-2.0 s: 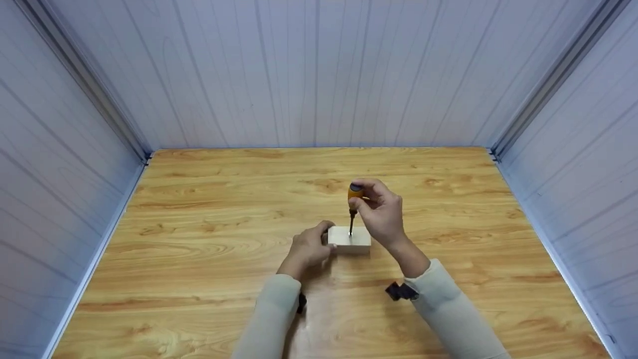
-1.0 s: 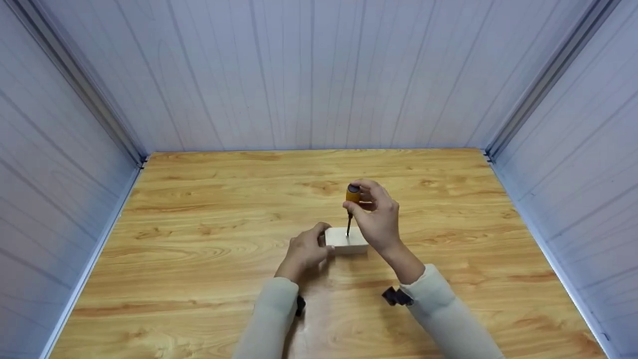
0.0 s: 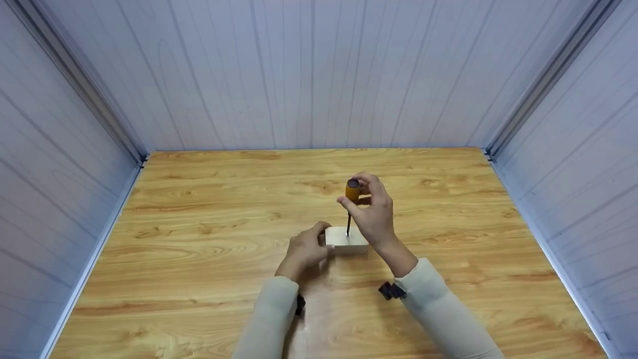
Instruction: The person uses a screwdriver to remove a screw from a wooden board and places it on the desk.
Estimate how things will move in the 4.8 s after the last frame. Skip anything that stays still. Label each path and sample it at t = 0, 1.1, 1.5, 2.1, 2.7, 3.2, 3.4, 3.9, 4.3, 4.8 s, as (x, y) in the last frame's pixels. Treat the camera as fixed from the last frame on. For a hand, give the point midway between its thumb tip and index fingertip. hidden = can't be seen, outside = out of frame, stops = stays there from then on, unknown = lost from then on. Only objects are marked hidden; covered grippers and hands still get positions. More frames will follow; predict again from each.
orange-handled screwdriver: (351, 201) (346, 205) (353, 204) (349, 207) (358, 204) (360, 206) (360, 206) (364, 205) (359, 206) (357, 205)
right hand: (342, 186) (337, 190) (345, 189) (341, 196) (348, 185) (357, 186) (357, 188) (358, 186) (354, 187) (351, 183)

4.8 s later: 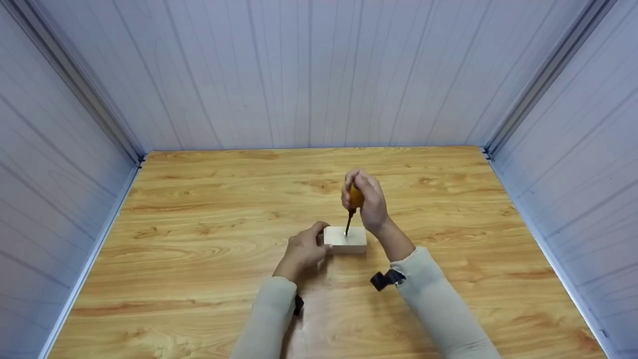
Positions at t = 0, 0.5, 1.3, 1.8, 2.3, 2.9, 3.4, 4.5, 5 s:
right hand: (348, 182) (343, 185) (337, 189) (337, 191) (341, 182) (347, 184) (348, 180) (346, 181) (340, 176)

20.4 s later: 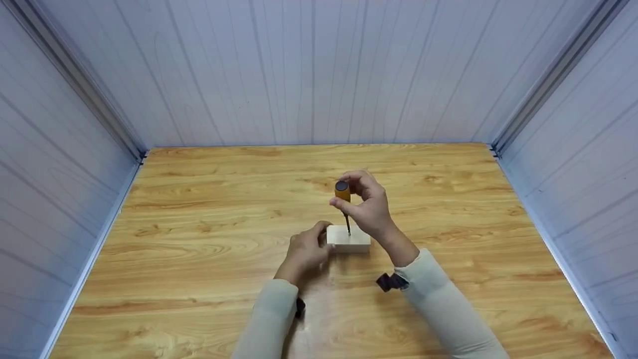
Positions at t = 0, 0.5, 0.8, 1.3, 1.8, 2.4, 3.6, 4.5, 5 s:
right hand: (334, 188) (336, 188) (340, 184) (347, 178) (348, 183) stops

